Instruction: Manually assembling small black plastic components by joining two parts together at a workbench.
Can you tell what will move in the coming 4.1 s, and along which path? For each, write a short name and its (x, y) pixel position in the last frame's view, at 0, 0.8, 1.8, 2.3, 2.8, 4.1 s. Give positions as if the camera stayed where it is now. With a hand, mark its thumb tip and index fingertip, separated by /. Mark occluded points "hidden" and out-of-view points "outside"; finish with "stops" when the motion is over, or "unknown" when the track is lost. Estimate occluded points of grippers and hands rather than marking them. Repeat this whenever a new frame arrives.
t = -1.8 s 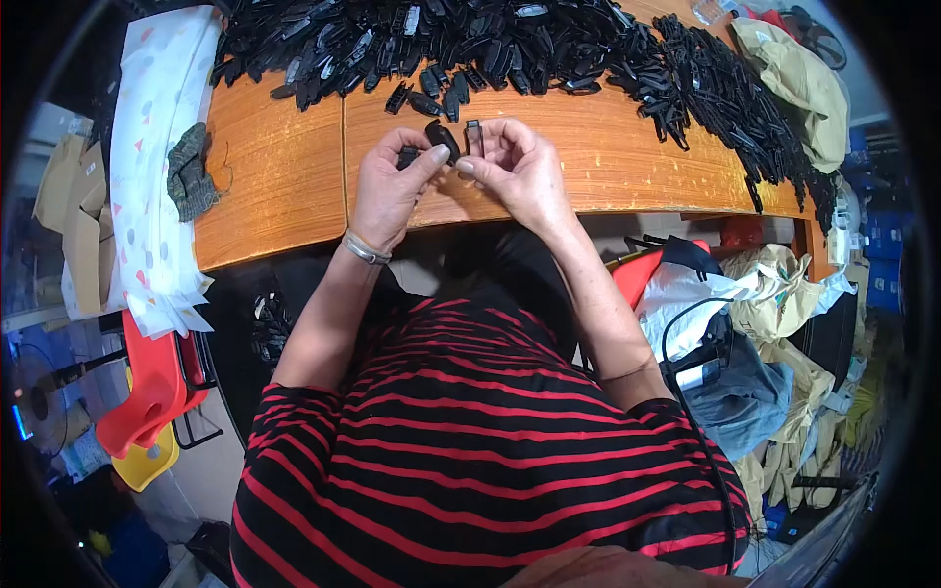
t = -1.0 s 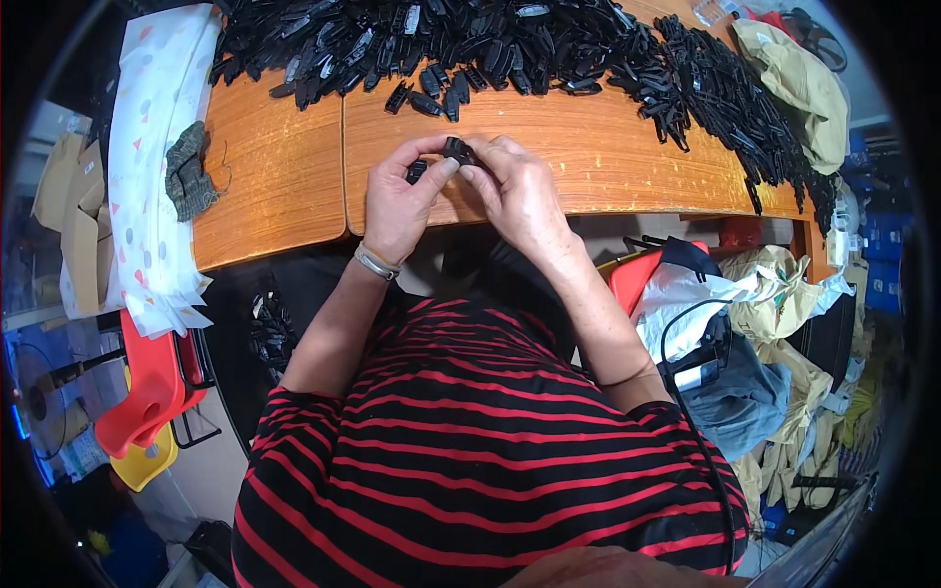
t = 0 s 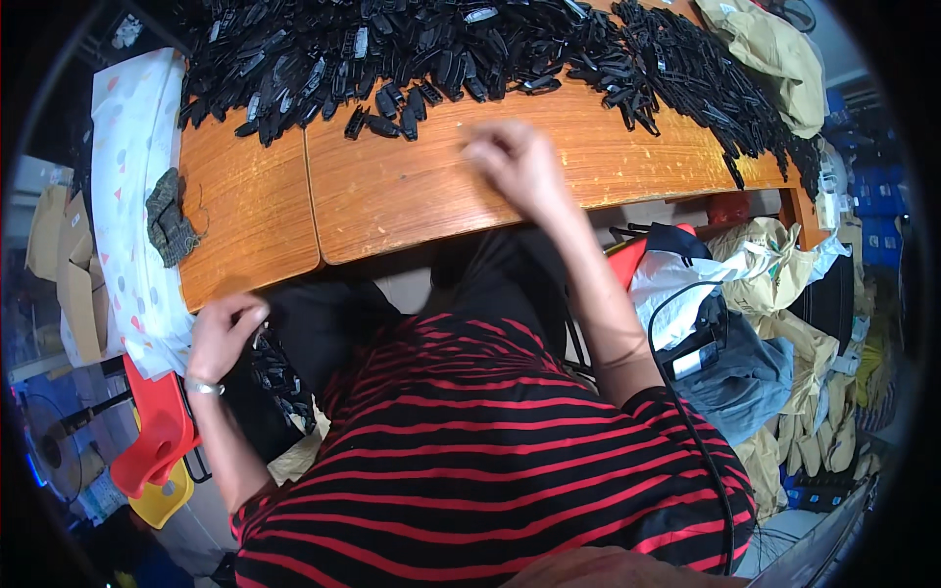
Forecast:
black oval plastic shell: (356, 122) (366, 119) (365, 120) (364, 141) (368, 144) hidden
black slotted plastic frame: hidden hidden (474, 148) (458, 166) (462, 161) hidden
left hand: (258, 309)/(255, 315) (371, 126)/(368, 108) (360, 146)/(372, 135) (356, 141)/(358, 128) (368, 159)/(364, 140) (403, 178)/(426, 180)
right hand: (471, 148)/(473, 132) (498, 128)/(485, 107) (477, 161)/(477, 137) (466, 169)/(466, 156) (462, 173)/(475, 158) (419, 207)/(431, 164)

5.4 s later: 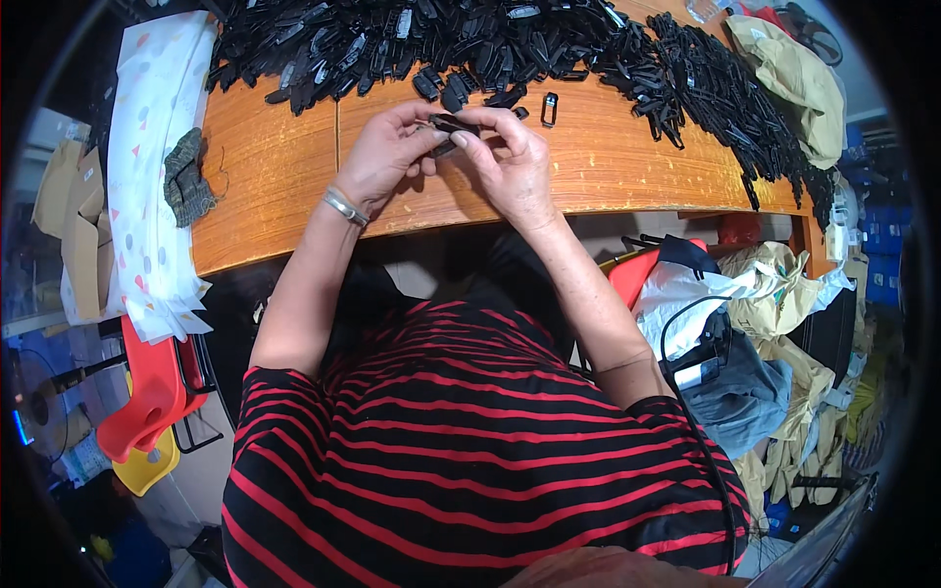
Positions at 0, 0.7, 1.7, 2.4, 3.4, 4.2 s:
black oval plastic shell: (441, 126) (443, 135) (390, 209) (421, 204) hidden hidden
black slotted plastic frame: (518, 113) (518, 113) (518, 113) (518, 113) (490, 133) (476, 124)
black oval plastic shell: hidden hidden hidden hidden (426, 88) (448, 126)
left hand: (444, 131)/(448, 123) (443, 139)/(440, 126) (374, 168)/(403, 191) (423, 207)/(430, 197) (405, 98)/(412, 81) (444, 132)/(445, 114)
right hand: (458, 136)/(464, 116) (463, 146)/(471, 126) (377, 227)/(400, 186) (410, 230)/(409, 169) (494, 141)/(489, 127) (478, 140)/(485, 124)

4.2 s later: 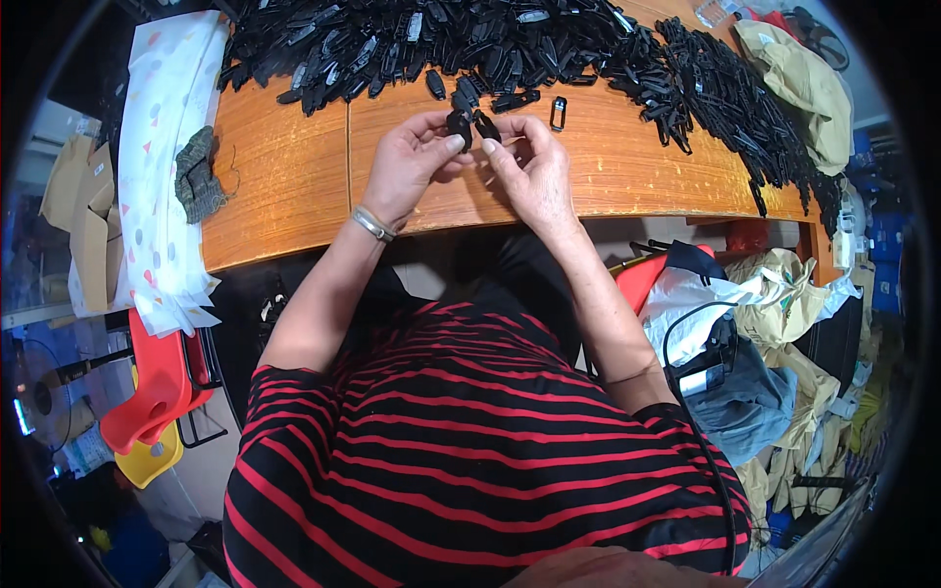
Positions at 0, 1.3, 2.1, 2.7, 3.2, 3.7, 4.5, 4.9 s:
black oval plastic shell: (459, 129) (447, 171) hidden hidden hidden hidden hidden hidden
black slotted plastic frame: (559, 113) (559, 113) (557, 124) (531, 141) (504, 135) hidden hidden hidden
black oval plastic shell: hidden (462, 108) (455, 124) (471, 118) (484, 130) (486, 156) hidden hidden
left hand: (455, 135)/(456, 117) (449, 134)/(461, 153) (439, 117)/(425, 115) (470, 124)/(469, 114) (483, 138)/(486, 122) (484, 145)/(495, 146) (427, 87)/(433, 74) (425, 95)/(433, 81)
right hand: (488, 144)/(495, 127) (459, 182)/(472, 155) (531, 131)/(551, 120) (529, 147)/(543, 141) (502, 145)/(508, 134) (483, 172)/(506, 137) (526, 109)/(524, 89) (519, 117)/(533, 111)

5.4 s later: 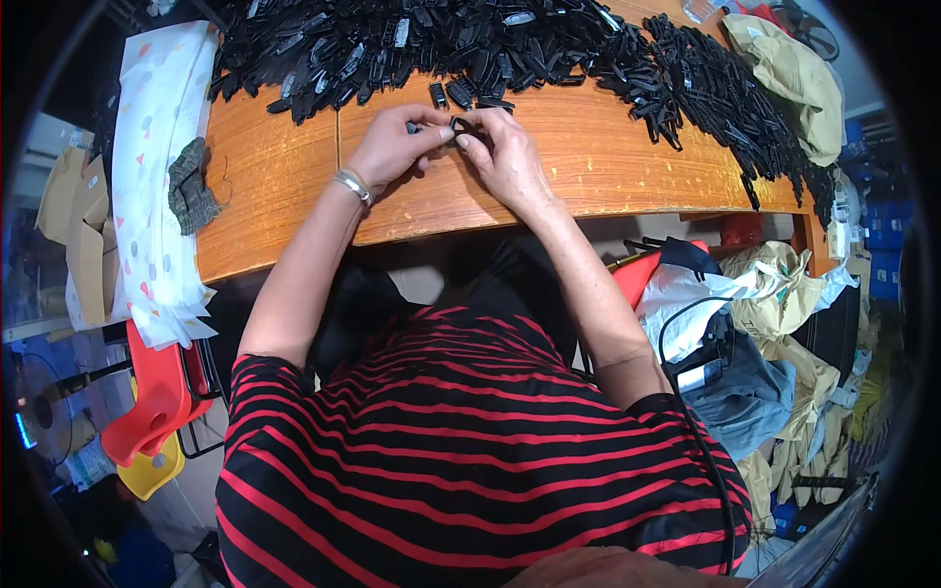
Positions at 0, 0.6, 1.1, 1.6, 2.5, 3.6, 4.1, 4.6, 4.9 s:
black oval plastic shell: (440, 112) (459, 125) (462, 131) (462, 133) (461, 170) hidden hidden hidden hidden
black oval plastic shell: hidden hidden hidden hidden hidden hidden (478, 137) (459, 145) (447, 149)
left hand: (452, 132)/(451, 124) (453, 127)/(453, 116) (449, 132)/(454, 120) (453, 136)/(457, 121) (446, 150)/(466, 152) (449, 144)/(448, 114) (466, 140)/(472, 127) (456, 145)/(451, 138) (463, 151)/(450, 140)
right hand: (464, 136)/(467, 118) (473, 129)/(476, 112) (474, 152)/(481, 115) (490, 145)/(489, 123) (460, 183)/(464, 141) (538, 72)/(548, 53) (518, 113)/(521, 94) (521, 96)/(530, 83) (535, 102)/(540, 98)

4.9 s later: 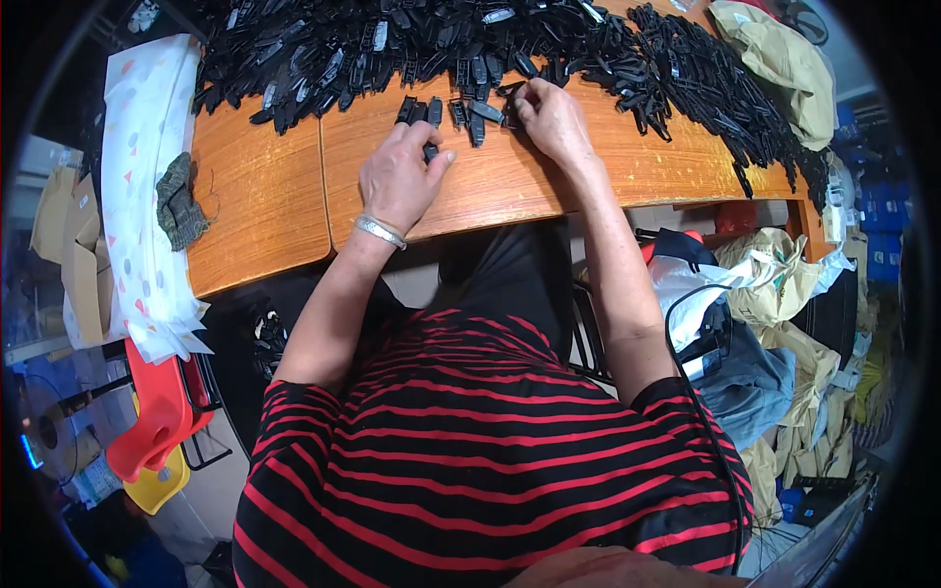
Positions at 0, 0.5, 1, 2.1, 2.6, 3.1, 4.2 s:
black oval plastic shell: (431, 151) (439, 146) (449, 141) (458, 144) (452, 155) hidden hidden
black slotted plastic frame: (513, 109) (513, 91) (480, 139) (482, 147) (471, 167) hidden hidden
black slotted plastic frame: hidden (512, 119) (512, 119) (512, 119) (512, 119) (512, 119) (530, 141)
left hand: (447, 152)/(433, 142) (432, 138)/(413, 137) (449, 144)/(445, 128) (455, 156)/(456, 134) (457, 163)/(463, 146) (469, 156)/(481, 173) (477, 140)/(468, 134)
right hand: (519, 98)/(523, 94) (512, 93)/(527, 84) (481, 143)/(489, 125) (475, 159)/(480, 137) (460, 177)/(472, 154) (453, 193)/(467, 167) (535, 139)/(543, 132)

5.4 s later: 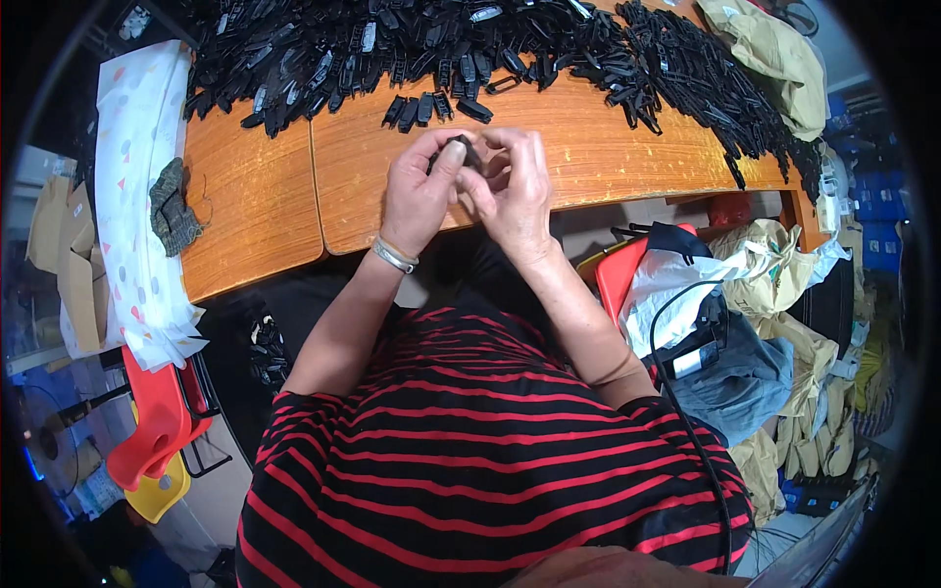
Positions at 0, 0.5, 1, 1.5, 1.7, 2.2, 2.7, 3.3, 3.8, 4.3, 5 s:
black slotted plastic frame: (503, 84) (503, 84) (499, 90) (506, 109) (465, 127) (454, 124) (467, 128) (455, 141) hidden hidden hidden
black oval plastic shell: (394, 110) (394, 110) (394, 110) (389, 99) (393, 104) (412, 119) (434, 136) (436, 136) hidden hidden hidden
black oval plastic shell: (407, 115) (407, 115) (407, 115) (407, 115) (407, 115) (407, 115) (407, 115) (407, 115) (407, 115) (407, 115) (397, 143)
left hand: (464, 146)/(472, 135) (317, 215)/(327, 238) (360, 140)/(353, 126) (391, 102)/(374, 100) (393, 108)/(386, 104) (449, 149)/(449, 119) (437, 143)/(446, 125) (437, 144)/(443, 117) (432, 143)/(455, 155) (405, 117)/(405, 123) (386, 134)/(379, 132)
right hand: (461, 165)/(488, 136) (413, 195)/(427, 165) (508, 91)/(502, 79) (496, 112)/(499, 98) (471, 132)/(479, 128) (448, 139)/(454, 117) (462, 138)/(467, 116) (452, 154)/(455, 130) (434, 182)/(454, 146) (496, 112)/(506, 87) (551, 77)/(552, 63)

